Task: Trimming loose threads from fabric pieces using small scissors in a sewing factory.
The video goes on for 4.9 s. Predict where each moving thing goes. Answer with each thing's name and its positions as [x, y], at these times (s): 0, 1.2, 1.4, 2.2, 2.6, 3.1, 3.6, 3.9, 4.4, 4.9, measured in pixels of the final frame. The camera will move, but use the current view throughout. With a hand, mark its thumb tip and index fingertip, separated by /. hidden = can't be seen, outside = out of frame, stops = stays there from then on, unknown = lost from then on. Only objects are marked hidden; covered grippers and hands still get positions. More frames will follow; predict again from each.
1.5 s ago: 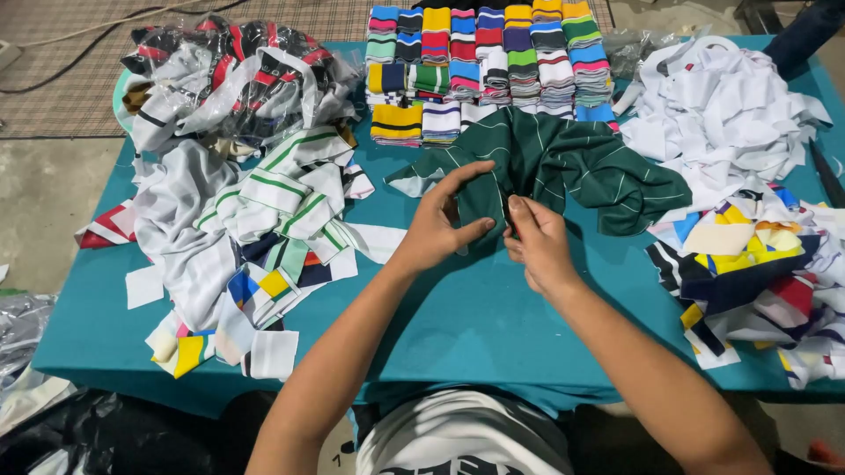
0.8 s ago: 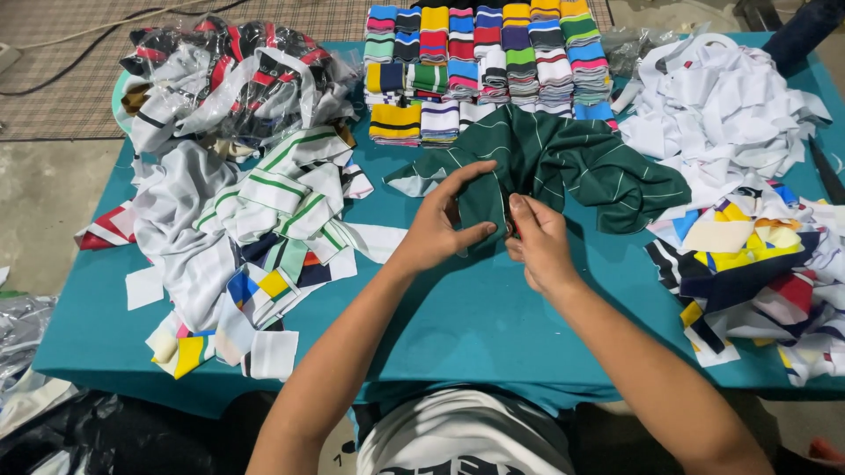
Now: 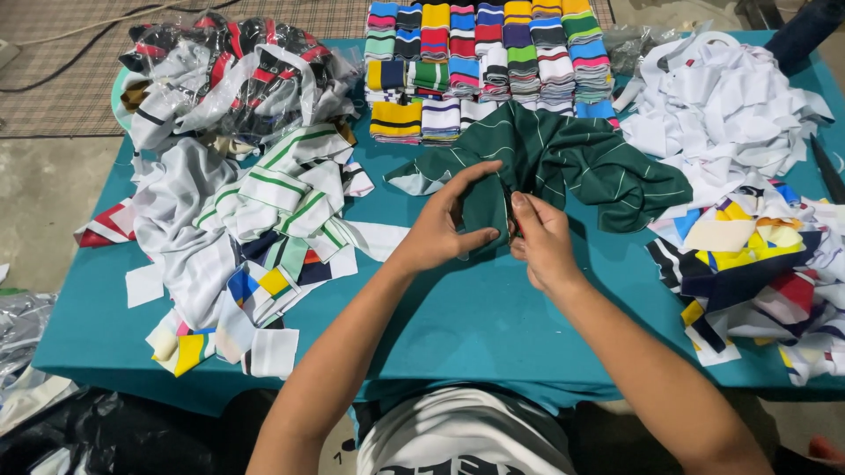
small red-handled thread snips: [511, 214] [554, 193] [565, 194] [629, 171] [597, 180] [504, 219] [511, 229] stops
left hand: [501, 233]/[497, 161] [434, 171]/[449, 158] [423, 173]/[426, 142] [421, 162]/[431, 133] [466, 195]/[449, 137] [464, 189]/[456, 146] [482, 212]/[467, 143] stops
right hand: [514, 195]/[505, 214] [529, 184]/[546, 175] [557, 194]/[559, 183] [628, 180]/[631, 165] [573, 160]/[588, 144] [508, 207]/[495, 218] [502, 208]/[490, 209] stops

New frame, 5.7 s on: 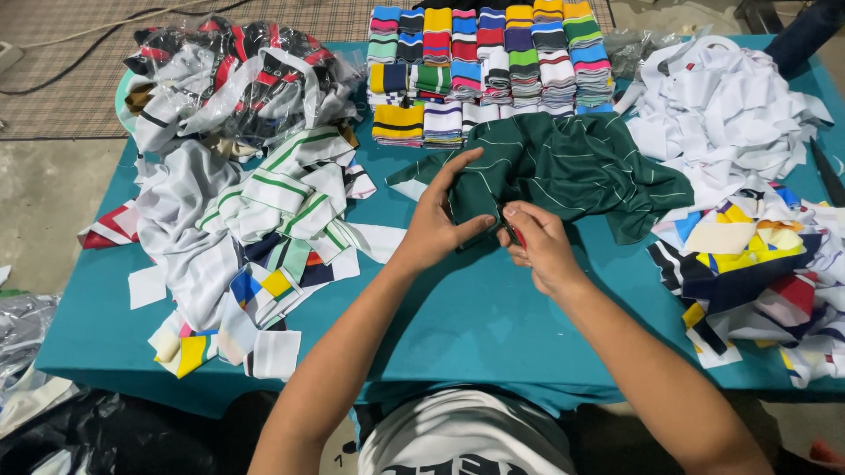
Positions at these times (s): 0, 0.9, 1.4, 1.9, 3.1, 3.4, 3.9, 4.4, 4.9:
small red-handled thread snips: [514, 231] [515, 230] [516, 229] [515, 229] [513, 228] [527, 202] [588, 184] [557, 198] [511, 213]
left hand: [493, 217]/[476, 145] [497, 222]/[482, 148] [499, 225]/[483, 150] [500, 232]/[489, 154] [499, 241]/[496, 157] [490, 210]/[481, 155] [433, 174]/[435, 136] [446, 192]/[458, 158] [463, 196]/[455, 142]
right hand: [507, 209]/[495, 213] [508, 208]/[500, 210] [508, 207]/[500, 213] [508, 206]/[503, 222] [507, 205]/[506, 226] [530, 191]/[518, 199] [582, 177]/[588, 168] [554, 203]/[552, 191] [510, 203]/[494, 206]

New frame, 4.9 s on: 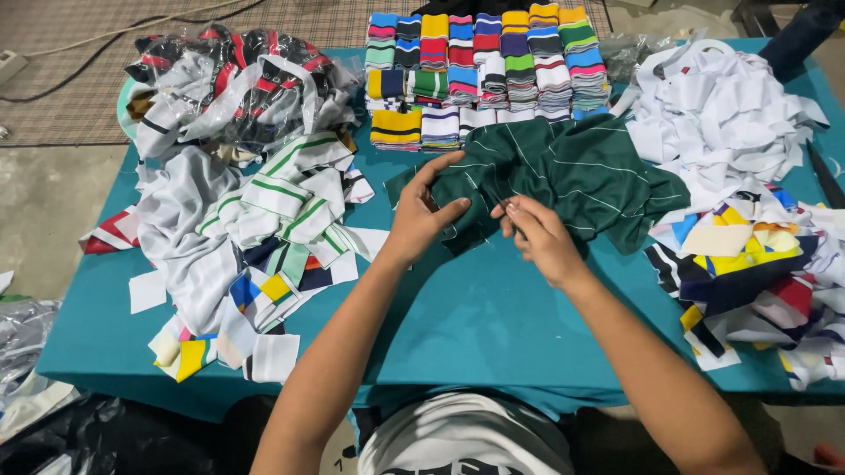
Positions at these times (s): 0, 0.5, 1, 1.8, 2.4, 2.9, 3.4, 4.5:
small red-handled thread snips: [512, 216] [514, 231] [509, 230] [508, 228] [508, 228] [512, 229] [510, 228] [642, 173]
left hand: [464, 199]/[456, 146] [475, 213]/[469, 151] [479, 220]/[475, 159] [480, 219]/[475, 155] [481, 221]/[476, 155] [483, 226]/[481, 159] [485, 230]/[485, 162] [444, 179]/[441, 145]
right hand: [511, 206]/[495, 209] [509, 208]/[493, 222] [504, 208]/[492, 226] [506, 209]/[493, 221] [507, 210]/[494, 222] [508, 209]/[496, 223] [507, 208]/[494, 221] [636, 162]/[647, 151]

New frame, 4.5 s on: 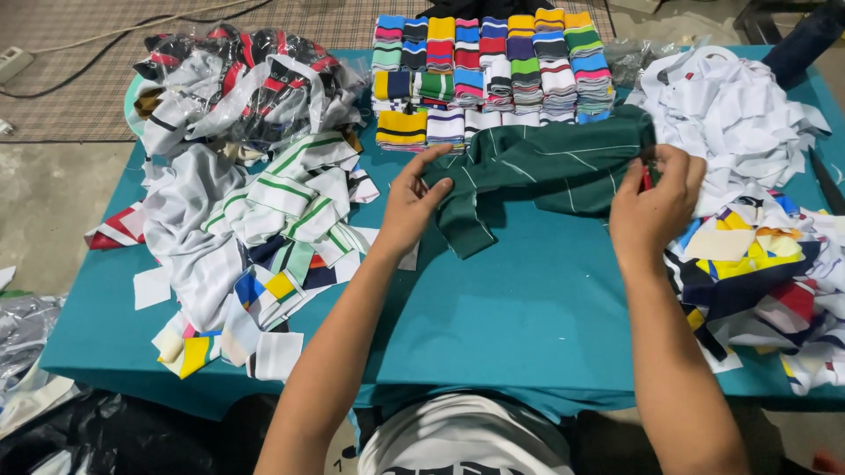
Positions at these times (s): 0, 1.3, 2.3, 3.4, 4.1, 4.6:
dark green fabric with white stripes: [544, 164] [555, 177] [555, 177] [559, 178] [557, 177] [553, 170]
small red-handled thread snips: [647, 177] [506, 233] [514, 236] [516, 234] [515, 233] [557, 215]
left hand: [450, 180]/[447, 147] [483, 209]/[480, 163] [488, 221]/[487, 164] [496, 232]/[496, 169] [496, 238]/[500, 171] [457, 178]/[468, 169]
right hand: [640, 166]/[652, 155] [506, 214]/[490, 233] [509, 213]/[495, 217] [510, 211]/[502, 226] [508, 209]/[502, 230] [529, 201]/[536, 198]

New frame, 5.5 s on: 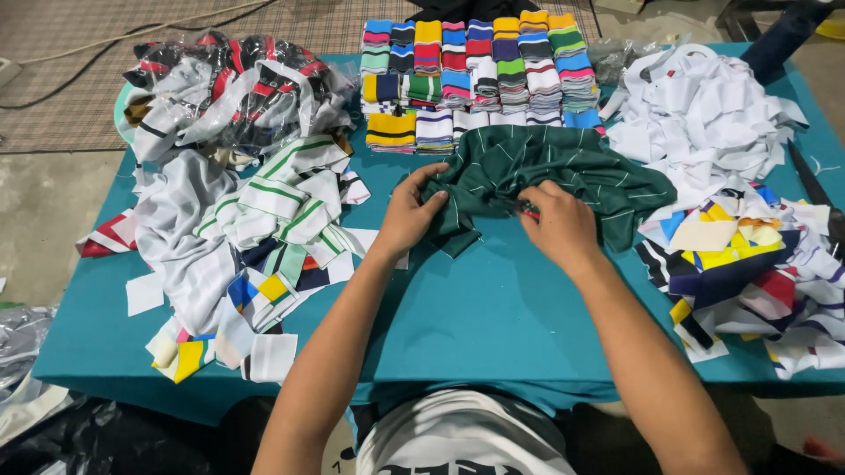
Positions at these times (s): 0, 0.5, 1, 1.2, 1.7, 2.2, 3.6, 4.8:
small red-handled thread snips: [527, 210] [571, 179] [549, 184] [508, 204] [498, 207] [507, 219] stops
left hand: [439, 190]/[444, 159] [455, 167]/[469, 140] [477, 187]/[475, 150] [467, 183]/[451, 138] [465, 184]/[454, 148] [463, 193]/[452, 139] [477, 197]/[466, 141] [484, 206]/[474, 143]
right hand: [526, 216]/[523, 199] [553, 172]/[564, 160] [550, 167]/[538, 198] [511, 187]/[497, 216] [504, 202]/[488, 204] [496, 196]/[483, 217] stops

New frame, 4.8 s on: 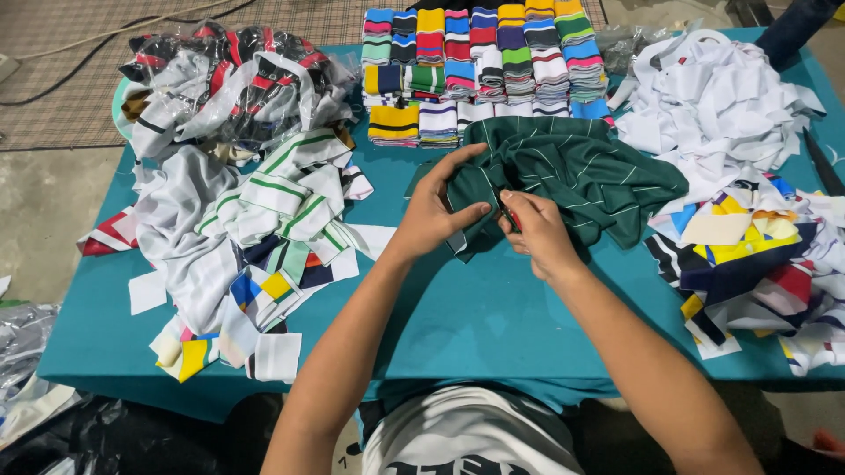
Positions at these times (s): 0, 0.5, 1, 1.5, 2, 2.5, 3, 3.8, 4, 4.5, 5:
small red-handled thread snips: [510, 214] [510, 213] [508, 212] [509, 212] [510, 212] [509, 213] [585, 170] [657, 169] [636, 160] [590, 169] [565, 172]
left hand: [490, 205]/[479, 140] [491, 207]/[482, 140] [493, 215]/[487, 146] [493, 218]/[489, 146] [493, 221]/[489, 149] [494, 223]/[492, 150] [425, 163]/[440, 140] [436, 181]/[446, 151] [443, 181]/[457, 142] [455, 195]/[453, 124] [450, 195]/[466, 133]
right hand: [503, 193]/[493, 211] [503, 194]/[493, 210] [502, 194]/[493, 206] [501, 192]/[492, 205] [504, 192]/[494, 208] [505, 190]/[496, 212] [546, 178]/[582, 154] [653, 177]/[664, 179] [626, 148]/[634, 131] [582, 158]/[569, 159] [562, 167]/[561, 156]

